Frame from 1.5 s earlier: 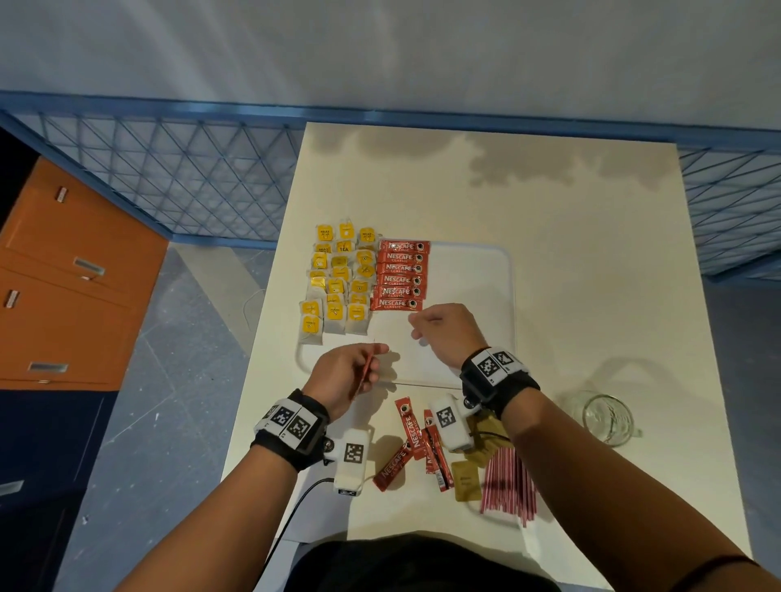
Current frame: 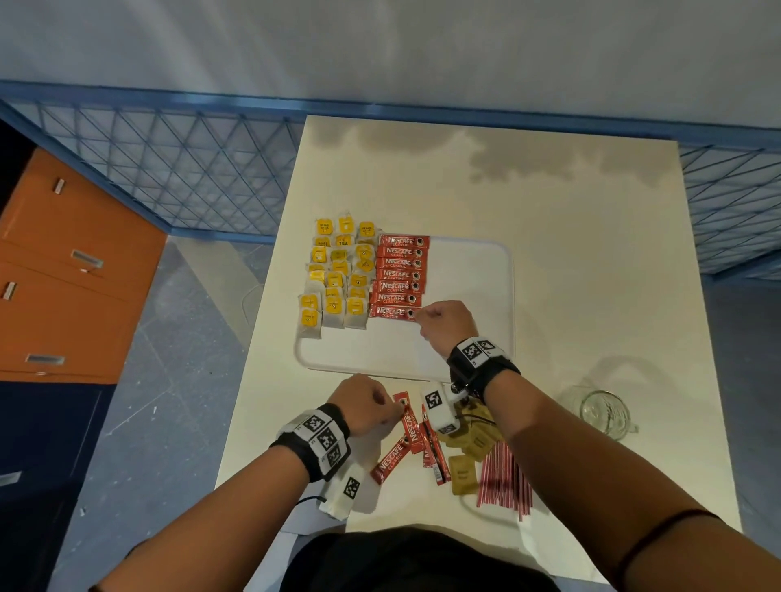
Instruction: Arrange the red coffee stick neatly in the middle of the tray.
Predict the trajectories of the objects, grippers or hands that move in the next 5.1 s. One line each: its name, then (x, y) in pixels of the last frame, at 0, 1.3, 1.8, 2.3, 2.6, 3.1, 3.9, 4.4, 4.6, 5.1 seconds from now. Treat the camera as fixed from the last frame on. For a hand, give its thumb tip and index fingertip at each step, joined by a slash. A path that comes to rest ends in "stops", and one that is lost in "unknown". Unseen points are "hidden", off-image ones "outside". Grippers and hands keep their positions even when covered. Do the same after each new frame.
red Nescafe coffee stick: (436, 449) (436, 449) (433, 449) (423, 439) (422, 441) (421, 442) (415, 431) (421, 437) (424, 430) (403, 402)
red Nescafe coffee stick: (427, 446) (427, 446) (429, 442) (434, 442) (417, 447) (388, 457) (392, 447) (391, 432) (391, 437) (381, 418)
red Nescafe coffee stick: (409, 421) (401, 425) (385, 437) (386, 450) (386, 448) (378, 439) (383, 445) (378, 437) (381, 435) (372, 421)
red Nescafe coffee stick: (390, 460) (390, 460) (379, 474) (377, 479) (379, 478) (377, 480) (379, 446) (374, 434) (378, 433) (368, 419)
left hand: (402, 405)/(381, 422) (404, 407)/(390, 427) (388, 416)/(398, 430) (397, 438)/(395, 447) (413, 440)/(413, 440) (395, 433)/(401, 453) (385, 458)/(378, 470) (391, 447)/(397, 461) (401, 442)/(405, 437) (410, 437)/(404, 432)
right hand: (416, 310)/(415, 327) (419, 356)/(436, 383) (423, 451)/(462, 459) (438, 454)/(455, 473) (439, 457)/(447, 479) (422, 440)/(425, 452) (421, 437)/(440, 451) (423, 439)/(438, 458) (422, 431)/(431, 444) (397, 406)/(406, 428)

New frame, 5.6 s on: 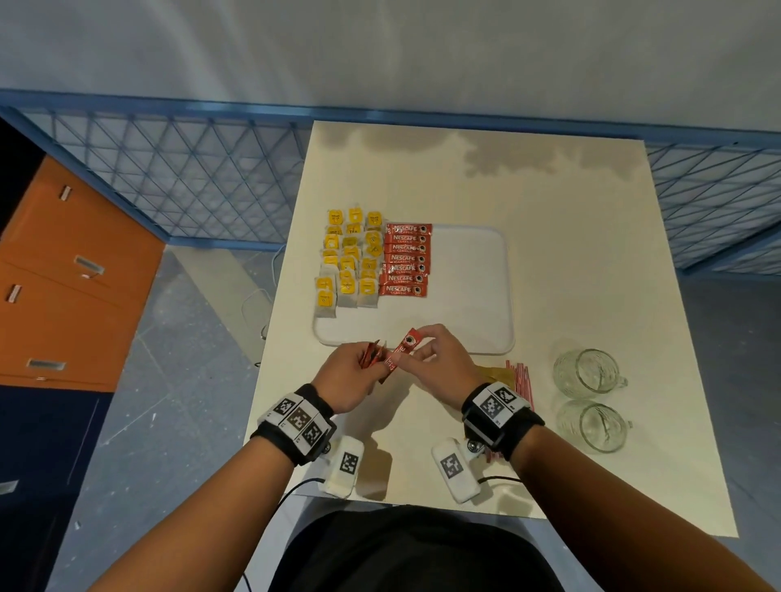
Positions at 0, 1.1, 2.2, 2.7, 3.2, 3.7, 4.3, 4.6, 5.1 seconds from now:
red Nescafe coffee stick: (403, 350) (391, 316) (403, 298) stops
red Nescafe coffee stick: (373, 355) (352, 304) (379, 278) (381, 279) (383, 306) (397, 306) (401, 299) stops
red Nescafe coffee stick: (367, 355) (349, 309) (375, 287) (375, 289) (373, 322) (361, 307) (368, 297) (372, 294) (380, 306)
red Nescafe coffee stick: (364, 359) (345, 312) (373, 289) (372, 290) (365, 337) (356, 310) (365, 298) (368, 295) (374, 306)
left hand: (391, 363)/(381, 378) (367, 317)/(365, 319) (381, 293)/(374, 303) (387, 295)/(376, 307) (391, 335)/(390, 339) (379, 318)/(380, 321) (378, 309)/(372, 314) (380, 304)/(374, 308) (384, 321)/(391, 317)
right hand: (392, 351)/(411, 337) (417, 314)/(415, 315) (421, 297)/(426, 307) (421, 289)/(431, 299) (392, 311)/(388, 306) (417, 309)/(417, 313) (420, 305)/(425, 315) (418, 303)/(426, 314) (415, 300)/(418, 303)

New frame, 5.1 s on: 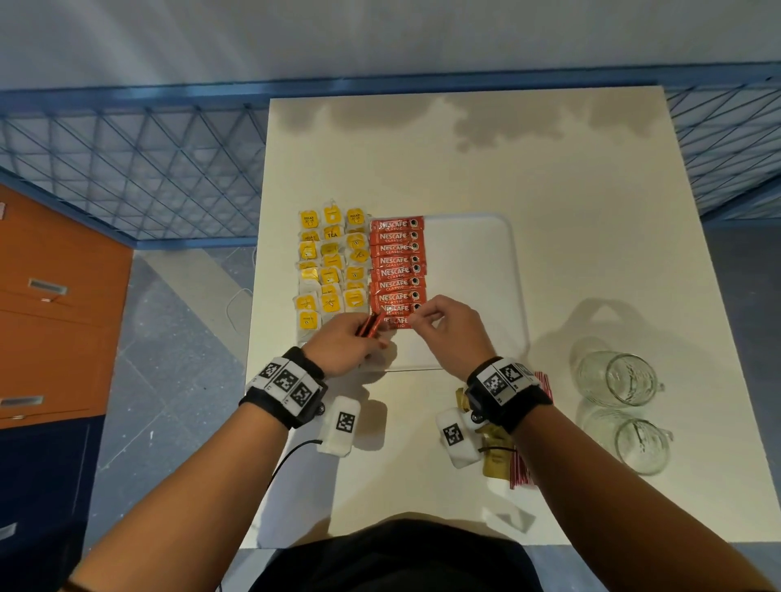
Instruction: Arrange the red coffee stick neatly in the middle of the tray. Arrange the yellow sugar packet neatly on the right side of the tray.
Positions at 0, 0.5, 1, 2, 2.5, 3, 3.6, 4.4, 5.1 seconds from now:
red Nescafe coffee stick: (373, 325) (384, 350) (395, 336) (397, 333) stops
red Nescafe coffee stick: (366, 326) (372, 347) (355, 330) (357, 326) (378, 348) (400, 337) (400, 346) stops
bunch of yellow sugar packets: (476, 415) (476, 415) (476, 415) (476, 415) (476, 415) (476, 415) (476, 415) (476, 415) (512, 420)
left hand: (380, 343)/(387, 336) (389, 362)/(398, 374) (380, 342)/(368, 355) (376, 333)/(361, 350) (393, 363)/(383, 376) (373, 336)/(378, 345) (373, 344)/(369, 361) (401, 382)/(398, 383) (489, 428)/(485, 378)
right hand: (413, 315)/(418, 318) (407, 344)/(402, 346) (422, 329)/(423, 347) (417, 321)/(430, 334) (392, 337)/(385, 330) (431, 320)/(427, 322) (421, 338)/(429, 351) (476, 384)/(478, 359) (501, 430)/(508, 384)

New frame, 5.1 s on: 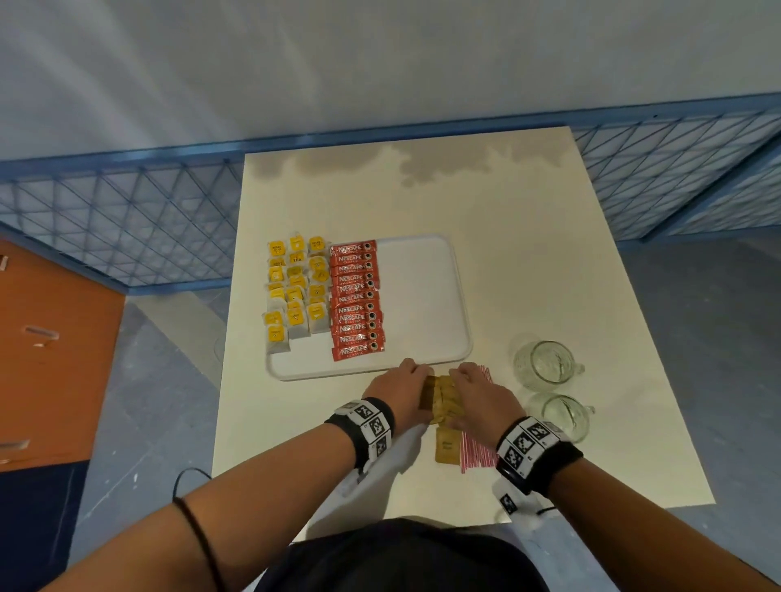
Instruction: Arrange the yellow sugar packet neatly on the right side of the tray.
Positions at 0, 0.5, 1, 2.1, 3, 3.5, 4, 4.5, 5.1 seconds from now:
bunch of yellow sugar packets: (443, 398) (440, 403) (433, 380) (406, 403) (400, 423) (412, 413) (400, 383) (381, 333) (348, 282)
yellow sugar packet: (448, 446) (448, 446) (448, 446) (448, 446) (442, 450) (448, 401) (439, 365) (416, 330) (396, 266)
left hand: (435, 415)/(432, 373) (430, 412)/(425, 409) (417, 401)/(427, 389) (416, 407)/(422, 388) (404, 419)/(411, 404) (412, 408)/(425, 396) (405, 377)/(410, 366) (390, 337)/(390, 327) (360, 291)/(358, 287)
right hand: (448, 419)/(453, 378) (447, 406)/(445, 393) (446, 391)/(445, 384) (425, 383)/(419, 367) (442, 433)/(447, 433) (452, 401)/(449, 398) (443, 362)/(431, 346) (420, 323)/(415, 326) (401, 262)/(398, 261)

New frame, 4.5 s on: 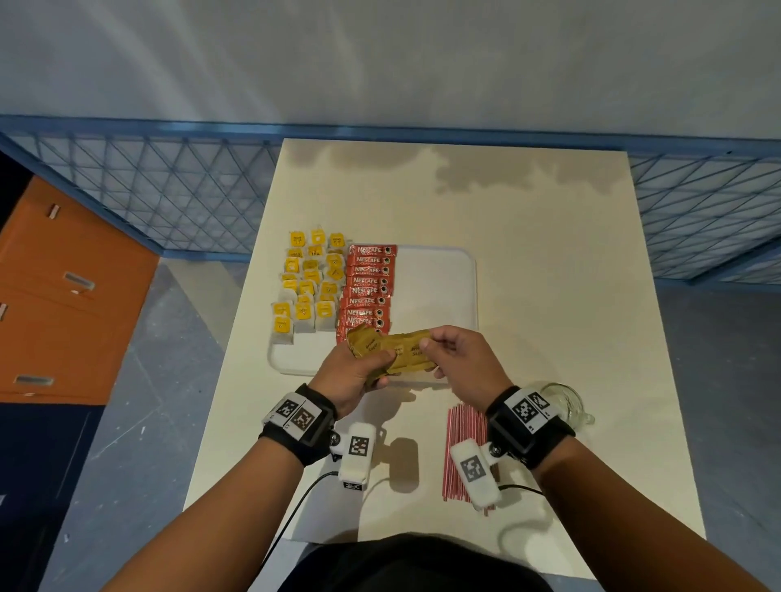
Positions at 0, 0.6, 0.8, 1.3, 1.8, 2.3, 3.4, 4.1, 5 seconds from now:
bunch of yellow sugar packets: (379, 350) (359, 298) (359, 291) (362, 290) (363, 289) (366, 287) (367, 284) (371, 283) (357, 294)
yellow sugar packet: (419, 350) (411, 276) (409, 265) (404, 257) stops
yellow sugar packet: hidden hidden hidden hidden hidden (387, 291) (425, 258) stops
left hand: (391, 352)/(393, 341) (370, 298)/(370, 293) (370, 293)/(369, 288) (372, 292)/(371, 285) (374, 290)/(374, 286) (382, 285)/(380, 291) (379, 278)/(382, 278) (384, 278)/(385, 279) (372, 280)/(375, 286)
right hand: (424, 343)/(418, 345) (418, 274)/(416, 272) (411, 262)/(412, 264) (409, 254)/(414, 257) (409, 249)/(414, 254) (395, 290)/(393, 293) (433, 258)/(436, 276) (415, 259)/(413, 268) (409, 273)/(407, 280)

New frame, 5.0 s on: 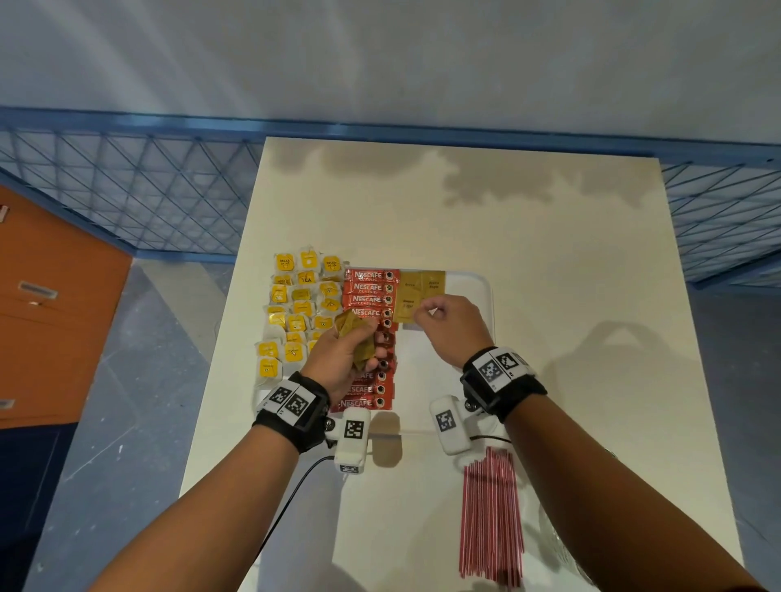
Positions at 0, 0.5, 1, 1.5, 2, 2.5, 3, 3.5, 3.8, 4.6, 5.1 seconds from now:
bunch of yellow sugar packets: (358, 336) (360, 334) (364, 333) (363, 334) (363, 336) (367, 338) (369, 340) (370, 338) (375, 341) (361, 357) (363, 358)
yellow sugar packet: hidden hidden hidden (382, 333) (397, 327) (434, 313) stops
yellow sugar packet: hidden hidden hidden hidden hidden hidden hidden hidden (395, 337) (413, 344) (407, 339)
left hand: (376, 319)/(378, 325) (365, 335)/(382, 324) (376, 331)/(386, 324) (380, 333)/(381, 328) (385, 326)/(389, 331) (371, 339)/(385, 326) (373, 341)/(387, 331) (383, 337)/(391, 334) (390, 342)/(396, 341) (375, 366)/(385, 346) (372, 361)/(384, 349)
right hand: (419, 308)/(416, 316) (420, 315)/(427, 327) (417, 317)/(430, 332) (415, 310)/(418, 323) (406, 327)/(404, 335) (446, 308)/(445, 326) (438, 299)/(448, 293) (437, 302)/(439, 298) (408, 326)/(402, 331) (427, 336)/(423, 353) (419, 338)/(425, 361)

